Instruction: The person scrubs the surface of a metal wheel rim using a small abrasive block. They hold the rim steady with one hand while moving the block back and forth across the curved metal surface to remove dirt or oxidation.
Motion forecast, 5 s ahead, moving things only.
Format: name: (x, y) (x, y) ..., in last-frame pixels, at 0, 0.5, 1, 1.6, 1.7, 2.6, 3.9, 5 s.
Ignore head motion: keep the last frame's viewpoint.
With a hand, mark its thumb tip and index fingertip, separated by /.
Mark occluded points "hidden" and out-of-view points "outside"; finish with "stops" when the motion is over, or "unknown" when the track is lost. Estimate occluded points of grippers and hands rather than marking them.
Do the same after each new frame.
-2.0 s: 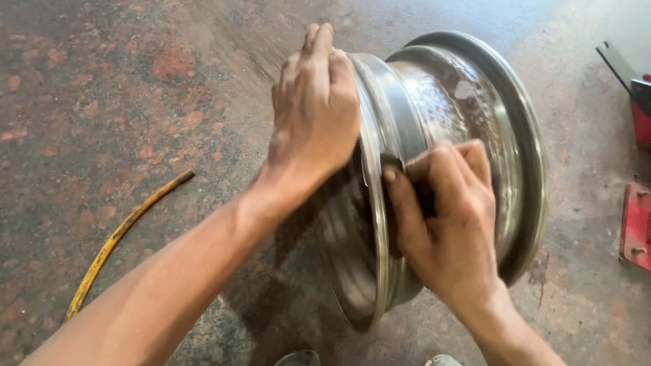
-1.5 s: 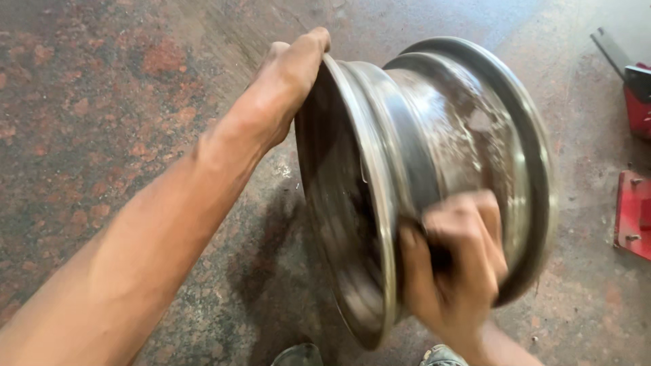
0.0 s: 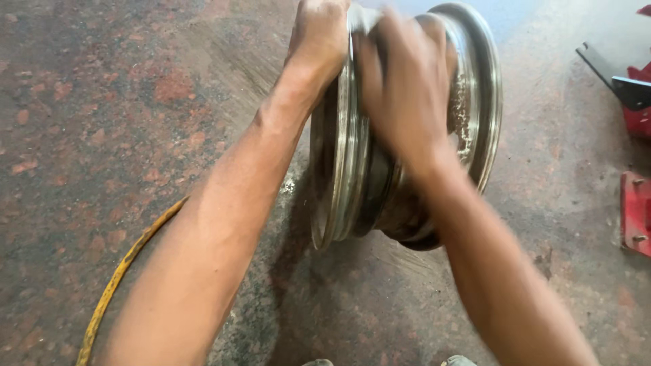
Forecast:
metal wheel rim: (405, 127) (408, 129) (410, 137) (406, 140) (410, 136) (409, 142) (404, 151) (404, 150)
small dark abrasive block: (374, 43) (377, 42) (375, 61) (366, 122) (374, 41) (373, 97) (371, 131) (346, 64)
left hand: outside/(351, 9) outside (343, 20)/outside (339, 42)/(334, 7) (340, 46)/(336, 12) (340, 72)/(325, 33) (339, 97)/(326, 54) (357, 145)/(342, 123)
right hand: (364, 53)/(371, 43) (368, 43)/(377, 47) (368, 57)/(378, 54) (369, 93)/(371, 94) (365, 55)/(370, 54) (366, 91)/(370, 94) (366, 112)/(369, 115) (367, 82)/(341, 63)

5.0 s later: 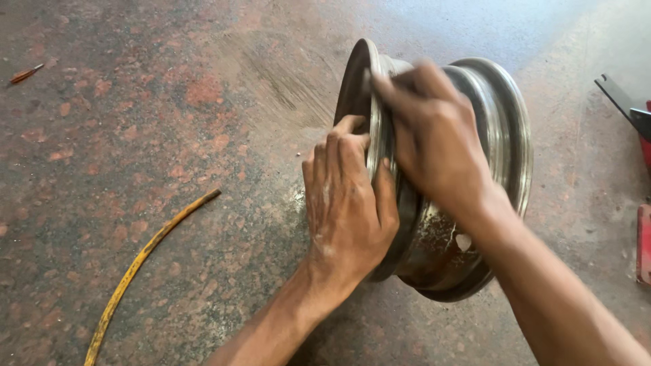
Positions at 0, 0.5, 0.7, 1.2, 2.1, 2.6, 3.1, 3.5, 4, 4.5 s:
metal wheel rim: (429, 171) (431, 166) (430, 174) (434, 183) (429, 186) stops
small dark abrasive block: (376, 85) (382, 115) (379, 99) (379, 115) (372, 147) (373, 80) (373, 100) (346, 107) (346, 52) (341, 91)
left hand: (384, 163)/(370, 140) (380, 172)/(369, 155) (380, 177)/(366, 164) (384, 179)/(362, 163) (378, 181)/(363, 167) (384, 180)/(364, 169) (385, 179)/(365, 163) (380, 178)/(364, 162) (383, 187)/(365, 175) (383, 183)/(363, 180)
right hand: (395, 103)/(372, 84) (395, 120)/(373, 104) (399, 115)/(375, 95) (404, 129)/(374, 113) (406, 145)/(365, 128) (395, 102)/(368, 86) (386, 102)/(385, 93) (358, 96)/(378, 102) (351, 72)/(376, 82) (354, 94)/(375, 100)

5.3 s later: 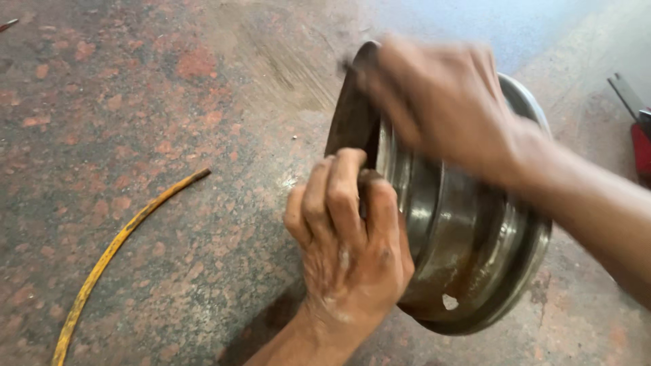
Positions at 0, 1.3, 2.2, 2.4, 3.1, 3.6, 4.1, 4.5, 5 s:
metal wheel rim: (435, 191) (418, 237) (431, 241) (432, 250) (429, 235) (424, 241) (425, 241) (425, 250) (427, 238)
small dark abrasive block: (356, 73) (385, 50) (390, 50) (363, 70) (401, 32) (315, 84) (367, 51) (319, 104) (374, 43)
left hand: (388, 191)/(373, 179) (345, 188)/(337, 169) (354, 191)/(339, 182) (359, 189)/(343, 182) (350, 188)/(336, 183) (349, 190)/(335, 176) (341, 197)/(330, 190) (343, 203)/(326, 198) (351, 191)/(339, 179)
right hand: (367, 68)/(396, 79) (386, 47)/(412, 67) (375, 69)/(397, 85) (368, 93)/(397, 101) (382, 45)/(414, 61) (362, 86)/(383, 105) (373, 58)/(391, 76) (365, 86)/(390, 99) (364, 73)/(385, 79)

